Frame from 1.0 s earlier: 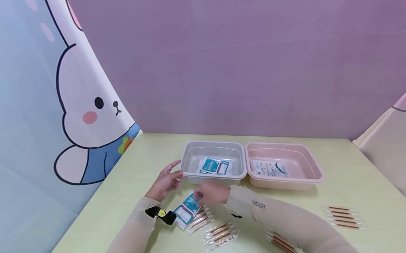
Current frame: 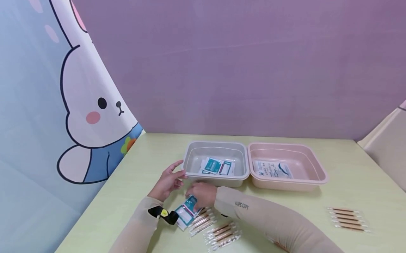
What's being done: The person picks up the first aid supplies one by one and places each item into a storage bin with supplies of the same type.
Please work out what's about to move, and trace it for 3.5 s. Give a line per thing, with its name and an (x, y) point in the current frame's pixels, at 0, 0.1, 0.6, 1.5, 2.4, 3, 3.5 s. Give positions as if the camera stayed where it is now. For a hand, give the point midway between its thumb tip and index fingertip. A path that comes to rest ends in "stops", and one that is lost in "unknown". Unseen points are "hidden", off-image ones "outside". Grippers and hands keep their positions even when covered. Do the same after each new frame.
teal and white bandage packet: (188, 211) (189, 211) (197, 213) (200, 204) (210, 178) (208, 165) (206, 153)
right hand: (188, 206) (189, 207) (196, 207) (202, 194) (214, 170) (212, 157) (210, 148)

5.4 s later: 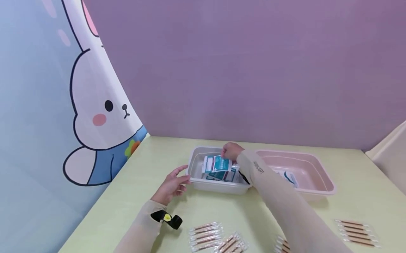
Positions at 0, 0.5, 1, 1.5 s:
right hand: (220, 157) (218, 158) (218, 150) (250, 152)

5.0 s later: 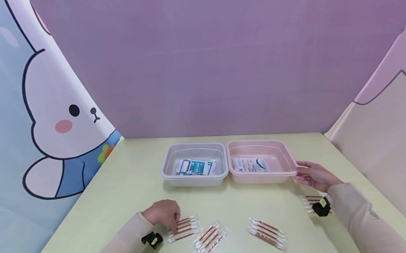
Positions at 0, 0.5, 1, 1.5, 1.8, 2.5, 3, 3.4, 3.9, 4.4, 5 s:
strip of brown iodine swabs: (184, 229) (191, 218) (206, 200) (220, 161) (225, 153) (236, 152) (241, 150) (245, 153) (248, 157) (255, 160) (251, 162)
left hand: (172, 227) (184, 215) (201, 197) (211, 161) (216, 153) (228, 147) (234, 149) (240, 150) (245, 153) (251, 156) (248, 151)

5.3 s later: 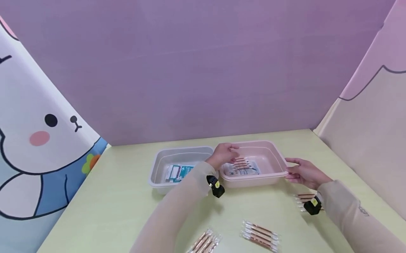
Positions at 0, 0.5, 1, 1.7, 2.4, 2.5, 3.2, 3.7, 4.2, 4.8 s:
strip of brown iodine swabs: (261, 237) (261, 237) (261, 237) (261, 237) (262, 236) (262, 236) (262, 238) (259, 237) (257, 232) (263, 226)
left hand: (238, 152) (248, 169) (251, 197) (244, 224) (249, 227) (249, 226) (247, 233) (242, 229) (239, 230) (250, 220)

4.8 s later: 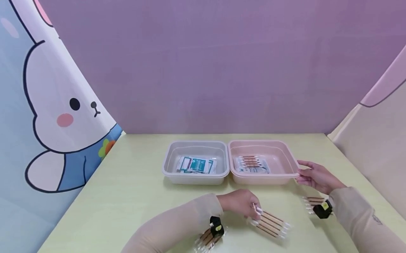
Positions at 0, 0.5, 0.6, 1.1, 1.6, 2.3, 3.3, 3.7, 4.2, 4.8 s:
strip of brown iodine swabs: (270, 224) (268, 197) (267, 191) (262, 175) (257, 159) (253, 157) (248, 153) (250, 153) (251, 156) (249, 158)
left hand: (257, 217) (255, 192) (255, 188) (249, 173) (246, 160) (243, 153) (238, 146) (239, 148) (243, 149) (242, 152)

